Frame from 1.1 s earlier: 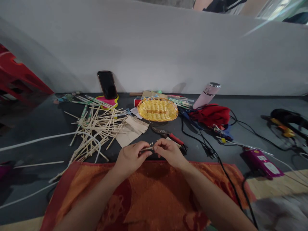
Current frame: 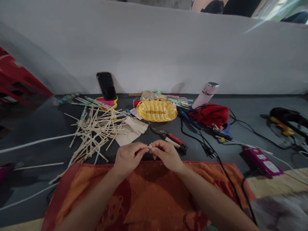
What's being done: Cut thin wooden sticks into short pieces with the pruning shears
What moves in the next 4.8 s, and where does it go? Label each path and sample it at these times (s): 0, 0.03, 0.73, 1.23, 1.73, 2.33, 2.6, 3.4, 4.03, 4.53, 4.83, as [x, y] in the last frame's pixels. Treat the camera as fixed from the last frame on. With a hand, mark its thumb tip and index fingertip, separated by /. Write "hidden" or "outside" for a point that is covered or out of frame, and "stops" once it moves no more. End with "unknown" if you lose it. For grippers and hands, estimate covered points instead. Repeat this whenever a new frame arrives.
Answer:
red and white pruning shears: [168, 137] [168, 137] [168, 137] [168, 137] [168, 137] [168, 137] [168, 136] [168, 139] [155, 140] [153, 142] [153, 142]
short thin wooden stick: [148, 148] [148, 148] [147, 148] [148, 148] [144, 143] [143, 140] [142, 140] [138, 136] [136, 136] [136, 138] [137, 138]
left hand: [146, 149]/[147, 149] [146, 149]/[147, 149] [146, 149]/[147, 149] [146, 149]/[147, 149] [142, 145]/[143, 145] [140, 142]/[141, 144] [141, 142]/[141, 144] [138, 138]/[138, 141] [135, 137]/[136, 140] [138, 139]/[140, 143] [139, 140]/[140, 145]
right hand: [151, 148]/[151, 150] [151, 148]/[151, 150] [150, 148]/[151, 150] [151, 148]/[151, 150] [153, 146]/[153, 147] [158, 144]/[154, 145] [166, 140]/[167, 138] [166, 144]/[164, 138] [162, 151]/[155, 144] [156, 151]/[152, 144] [157, 150]/[152, 143]

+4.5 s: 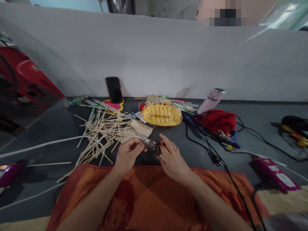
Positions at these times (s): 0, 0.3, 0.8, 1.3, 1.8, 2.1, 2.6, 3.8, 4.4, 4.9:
short thin wooden stick: [141, 142] [143, 142] [144, 143] [146, 145] [145, 150] stops
left hand: [144, 143]/[145, 147] [145, 144]/[146, 149] [146, 146]/[146, 150] [147, 147]/[147, 151] [148, 149]/[147, 154] [147, 148]/[146, 153] [149, 149]/[151, 151] [148, 148]/[148, 152] stops
right hand: [160, 156]/[157, 148] [161, 155]/[157, 147] [165, 156]/[160, 138] [168, 159]/[158, 140] [168, 158]/[157, 139] [169, 159]/[158, 141] [168, 157]/[158, 138] stops

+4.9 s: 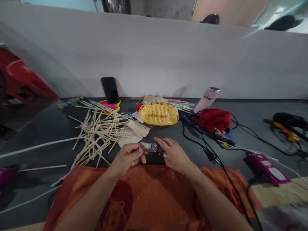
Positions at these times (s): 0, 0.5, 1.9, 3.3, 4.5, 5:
red and white pruning shears: [158, 149] [159, 149] [170, 140] stops
short thin wooden stick: [142, 150] [143, 150] [152, 156] [150, 148] [152, 154] [150, 151]
left hand: [145, 148]/[147, 153] [144, 149]/[144, 155] [151, 157]/[152, 160] [148, 150]/[150, 151] [150, 157]/[152, 155] [150, 154]/[151, 153]
right hand: [166, 154]/[155, 139] [167, 155]/[155, 139] [156, 154]/[156, 165] [169, 139]/[166, 139] [159, 169]/[150, 170] unknown

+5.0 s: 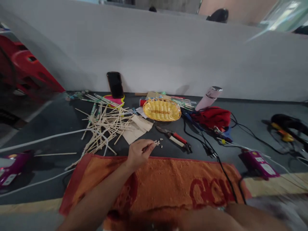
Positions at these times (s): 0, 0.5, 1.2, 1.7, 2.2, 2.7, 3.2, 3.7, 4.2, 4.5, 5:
red and white pruning shears: [173, 137] [173, 137] [169, 125] [162, 131] [160, 134] stops
short thin wooden stick: [154, 142] [150, 133] [146, 131] [142, 129] [143, 133] [142, 134] [143, 134] stops
left hand: [154, 145]/[155, 144] [150, 136]/[152, 135] [145, 133]/[147, 133] [142, 130]/[144, 132] [145, 134]/[145, 137] [143, 134]/[143, 139] [144, 135]/[145, 138] [144, 135]/[143, 141] [144, 135]/[145, 141] [144, 135]/[146, 140] [146, 135]/[146, 138]

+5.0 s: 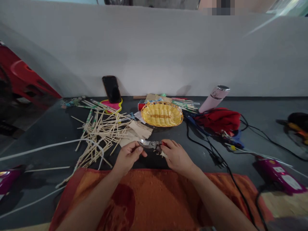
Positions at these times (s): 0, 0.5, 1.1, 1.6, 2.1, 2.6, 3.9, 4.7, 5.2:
red and white pruning shears: [159, 146] [159, 148] [173, 138] [177, 140] stops
short thin wooden stick: [141, 147] [141, 150] [148, 149] [153, 160] [144, 149] [149, 152] [153, 158] [148, 149] [148, 149]
tiny cut wood piece: hidden hidden hidden hidden hidden [159, 149] [155, 157] [163, 148] hidden
left hand: [143, 147]/[144, 149] [143, 149]/[144, 153] [147, 150]/[148, 151] [152, 161]/[153, 164] [144, 151]/[145, 153] [148, 153]/[150, 153] [154, 158]/[155, 163] [148, 149]/[149, 153] [149, 150]/[150, 153]
right hand: [167, 154]/[160, 149] [168, 154]/[160, 151] [172, 142]/[175, 140] [156, 158]/[156, 170] [164, 151]/[163, 163] [162, 151]/[159, 150] [158, 157]/[155, 158] [169, 146]/[163, 145] [165, 154]/[164, 155]

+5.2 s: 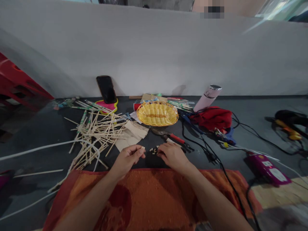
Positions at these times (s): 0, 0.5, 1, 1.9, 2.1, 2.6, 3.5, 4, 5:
short thin wooden stick: [143, 148] [147, 154] stops
tiny cut wood piece: [157, 153] [149, 153] stops
left hand: [144, 149]/[146, 152] [149, 155]/[150, 159] stops
right hand: [160, 153]/[160, 153] [153, 155]/[149, 153] [152, 155]/[149, 155] stops

